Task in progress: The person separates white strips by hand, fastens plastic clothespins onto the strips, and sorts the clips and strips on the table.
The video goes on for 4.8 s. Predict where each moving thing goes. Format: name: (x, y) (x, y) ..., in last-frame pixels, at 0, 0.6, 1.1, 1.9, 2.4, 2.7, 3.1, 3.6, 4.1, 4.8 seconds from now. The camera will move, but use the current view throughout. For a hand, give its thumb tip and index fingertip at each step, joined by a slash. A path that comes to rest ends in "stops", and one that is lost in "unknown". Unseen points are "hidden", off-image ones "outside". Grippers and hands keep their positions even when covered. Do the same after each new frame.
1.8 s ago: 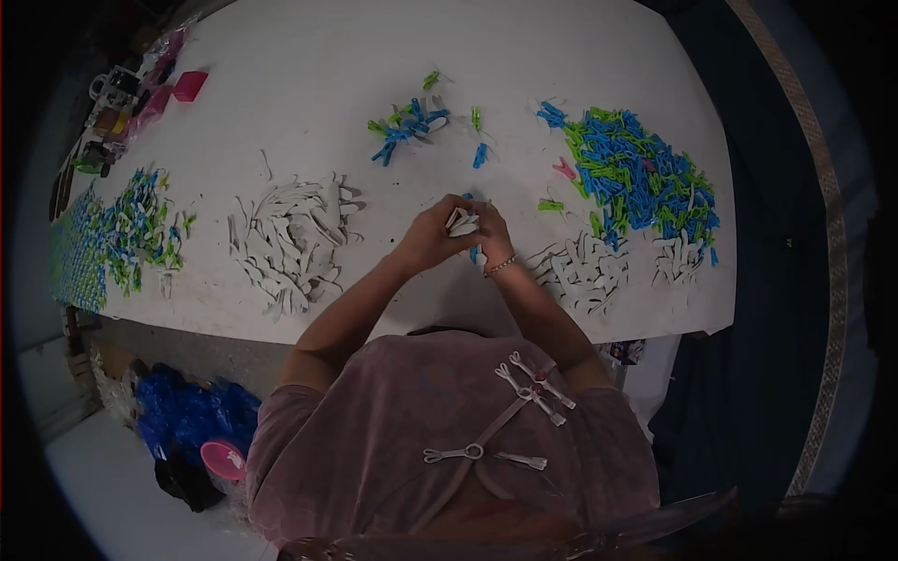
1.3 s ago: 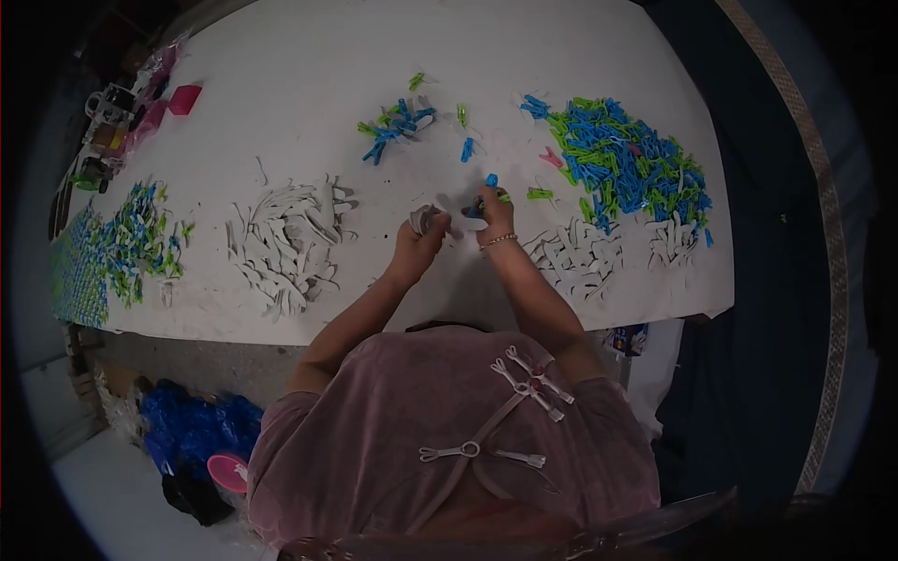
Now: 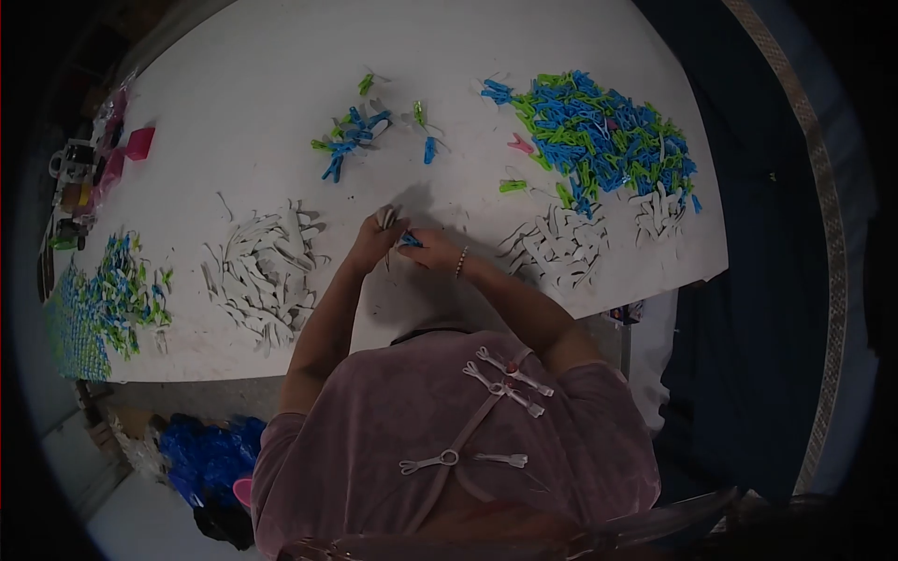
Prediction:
bunch of white strips: (386, 219) (399, 207) (370, 174) (364, 178) (357, 173) (334, 182) (347, 185) (340, 188) (372, 221) (390, 268)
blue clothespin: (429, 150) (429, 150) (429, 150) (429, 150) (429, 150) (429, 150) (391, 181) (425, 152) (457, 126) (457, 126)
green clothespin: (420, 112) (420, 112) (420, 112) (420, 112) (420, 112) (420, 112) (420, 112) (420, 114) (401, 216) (464, 182)
small cluster of blue clothespins: (497, 91) (497, 91) (497, 91) (480, 93) (438, 178) (497, 135) stops
green clothespin: (398, 243) (417, 223) (442, 172) hidden hidden hidden hidden hidden hidden hidden
blue clothespin: (411, 240) (438, 206) (458, 142) hidden hidden hidden hidden hidden hidden hidden
left hand: (401, 222)/(403, 226) (412, 199)/(419, 202) (388, 165)/(389, 172) (381, 177)/(372, 180) (383, 171)/(383, 179) (353, 175)/(356, 177) (364, 181)/(363, 182) (362, 189)/(362, 187) (381, 210)/(380, 214) (386, 284)/(375, 273)
right hand: (405, 251)/(410, 240) (426, 209)/(428, 213) (444, 148)/(444, 146) (483, 99)/(481, 91) (443, 182)/(439, 176) (443, 150)/(455, 145) (394, 183)/(402, 176) (417, 106)/(426, 98) (395, 202)/(402, 209) (406, 276)/(409, 258)

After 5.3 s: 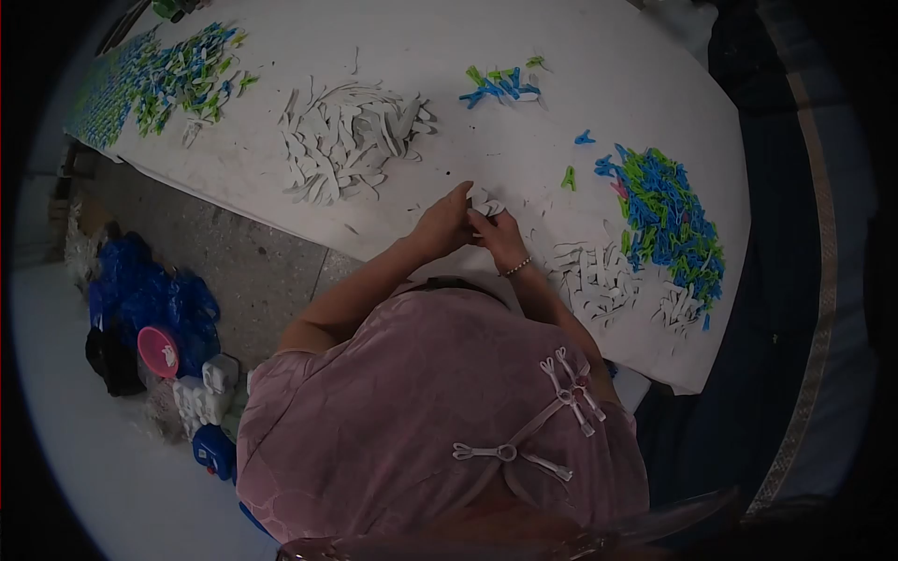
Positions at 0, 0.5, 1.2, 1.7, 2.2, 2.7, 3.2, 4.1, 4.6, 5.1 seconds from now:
bunch of white strips: (484, 203) (457, 252) (455, 223) (448, 218) (448, 220) (444, 216) (444, 216) (451, 222) (452, 214) (444, 213)
white strip: hidden hidden (470, 240) (481, 236) (488, 236) (494, 232) (496, 233) (506, 239) (503, 224) (509, 215)
left hand: (480, 234)/(470, 184) (454, 251)/(473, 259) (456, 245)/(461, 242) (454, 249)/(460, 235) (455, 250)/(462, 237) (456, 247)/(460, 235) (457, 248)/(462, 237) (460, 252)/(466, 243) (463, 244)/(466, 237) (458, 241)/(461, 237)
right hand: (471, 213)/(469, 208) (474, 235)/(470, 233) (481, 233)/(477, 230) (480, 230)/(481, 222) (481, 232)/(482, 228) (494, 233)/(494, 220) (506, 239)/(515, 214) (498, 242)/(498, 236) (504, 229)/(506, 234) (520, 215)/(516, 219)

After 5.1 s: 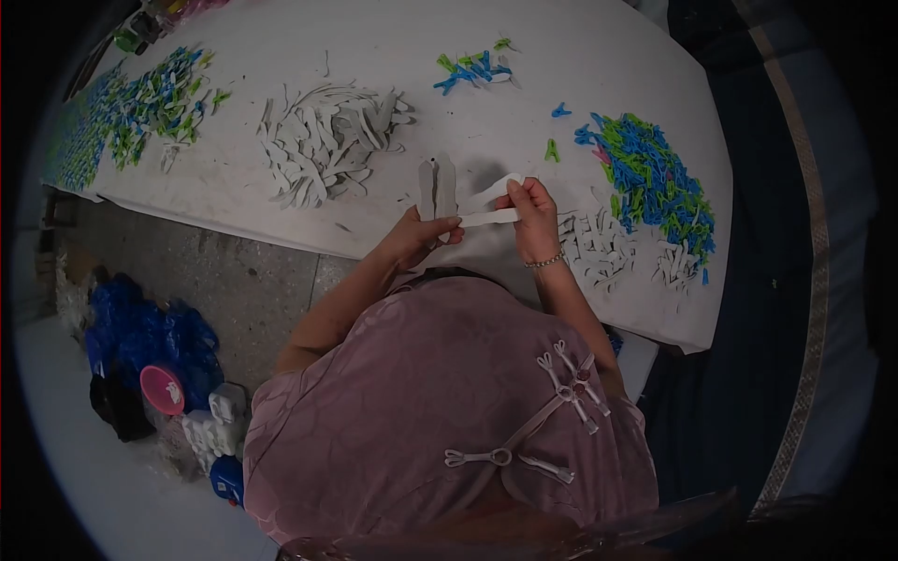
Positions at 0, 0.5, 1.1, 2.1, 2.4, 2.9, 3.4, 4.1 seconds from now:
bunch of white strips: (438, 192) (419, 182) (417, 183) (469, 200) (502, 220) (541, 238) (558, 250) (558, 250)
white strip: (502, 185) (540, 204) (521, 212) (561, 210) hidden hidden hidden hidden
left hand: (455, 218)/(457, 214) (442, 209)/(442, 202) (439, 207)/(442, 199) (482, 226)/(486, 221) (517, 244)/(518, 237) (552, 259)/(552, 256) (577, 274)/(575, 264) (574, 270)/(570, 260)
right hand: (513, 184)/(509, 188) (553, 177)/(550, 176) (509, 192)/(504, 198) (541, 202)/(541, 200) (550, 222)/(552, 229) (616, 229)/(617, 223) (598, 246)/(604, 250) (600, 244)/(600, 240)

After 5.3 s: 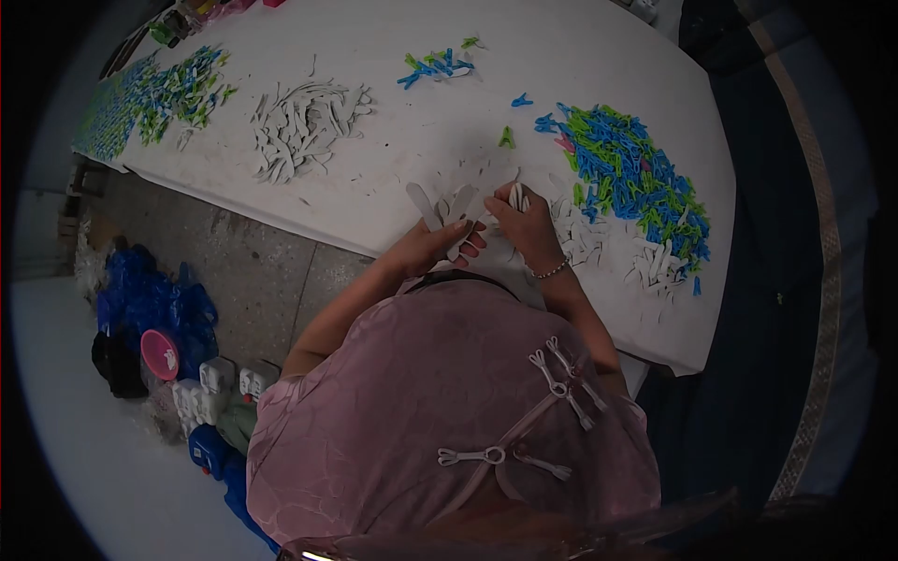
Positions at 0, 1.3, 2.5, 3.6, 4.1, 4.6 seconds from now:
bunch of white strips: (443, 212) (445, 233) (429, 224) (420, 200) stops
left hand: (462, 220)/(478, 227) (441, 204)/(474, 225) (448, 230)/(457, 238) (441, 207)/(447, 206) (434, 209)/(446, 213) (438, 223)/(451, 220)
right hand: (490, 200)/(496, 201) (504, 199)/(509, 203) (490, 225)/(487, 219) (498, 209)/(497, 212) (495, 210)/(500, 216) (486, 209)/(486, 207)

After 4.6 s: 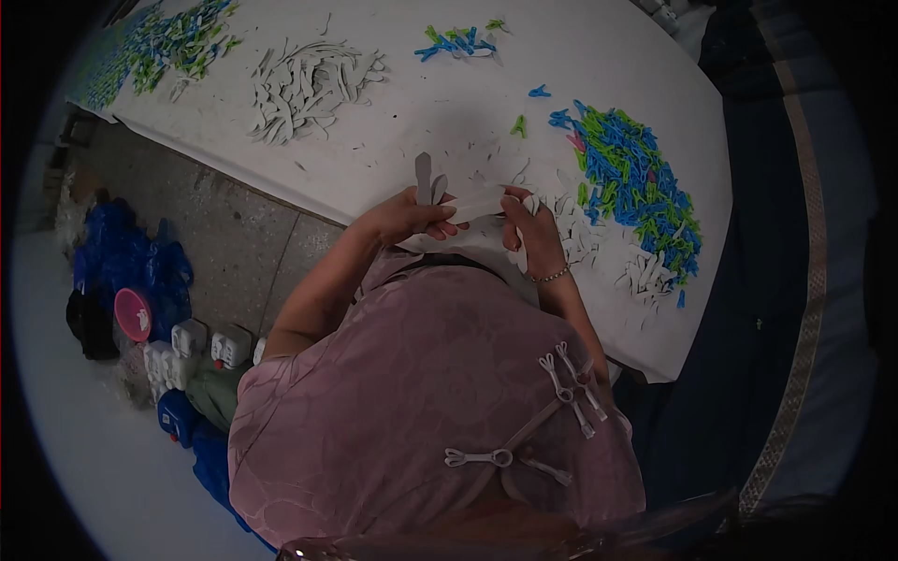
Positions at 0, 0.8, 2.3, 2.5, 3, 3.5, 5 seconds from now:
bunch of white strips: (429, 188) (433, 175) (456, 206) (459, 217) (471, 207) (486, 202) hidden
left hand: (450, 208)/(462, 207) (465, 189)/(466, 191) (453, 227)/(475, 214) (462, 244)/(474, 242) (438, 216)/(461, 198) (446, 211)/(469, 188) (436, 67)/(424, 38)
right hand: (504, 201)/(503, 198) (529, 206)/(527, 208) (496, 204)/(487, 203) (486, 211)/(479, 209) (511, 204)/(508, 204) (527, 204)/(522, 202) (450, 40)/(464, 14)

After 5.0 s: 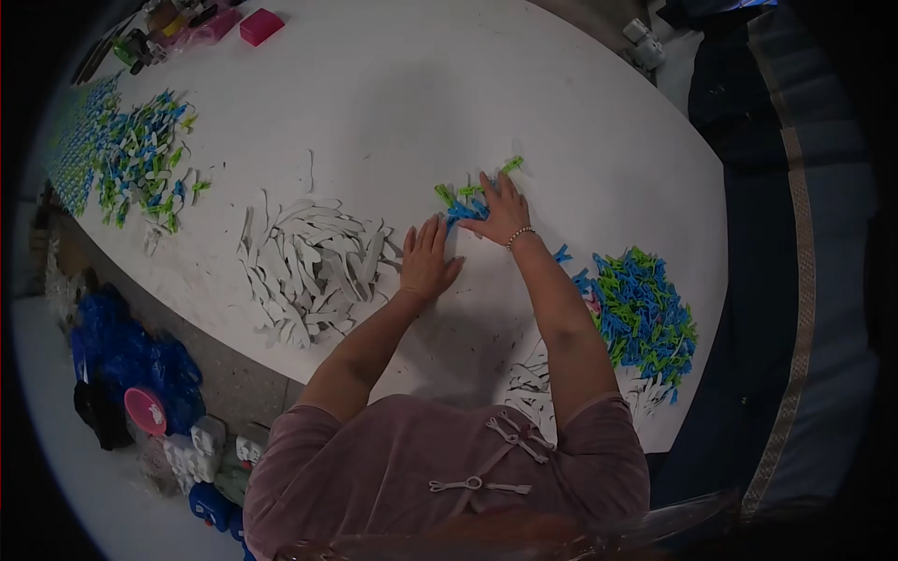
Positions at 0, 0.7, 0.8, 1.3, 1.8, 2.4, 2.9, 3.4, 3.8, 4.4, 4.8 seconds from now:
bunch of blue and green clothespins: (466, 208) (469, 312) (462, 330) (485, 358) (478, 366) (500, 355) (500, 367) (496, 364) (494, 342) (494, 295) (494, 295)
white strip: hidden hidden hidden (449, 357) (452, 355) (417, 332) hidden hidden hidden hidden hidden
small bunch of white strips: hidden hidden hidden hidden hidden hidden (438, 384) (426, 392) (461, 398) (435, 299) (419, 288)
left hand: (459, 262)/(442, 222) (455, 275)/(460, 274) (463, 286)/(468, 290) (463, 370)/(457, 358) (461, 358)/(457, 352) (407, 325)/(409, 329) (458, 380)/(463, 367) (445, 398)/(446, 392) (456, 405)/(449, 400) (431, 307)/(432, 296) (429, 292)/(432, 291)
right hand: (470, 215)/(485, 176) (465, 316)/(480, 300) (457, 333)/(471, 316) (484, 348)/(482, 338) (469, 363)/(470, 350) (526, 326)/(513, 332) (526, 340)/(510, 347) (521, 337)/(503, 345) (508, 318)/(494, 325) (489, 203)/(501, 181) (506, 182)/(514, 174)

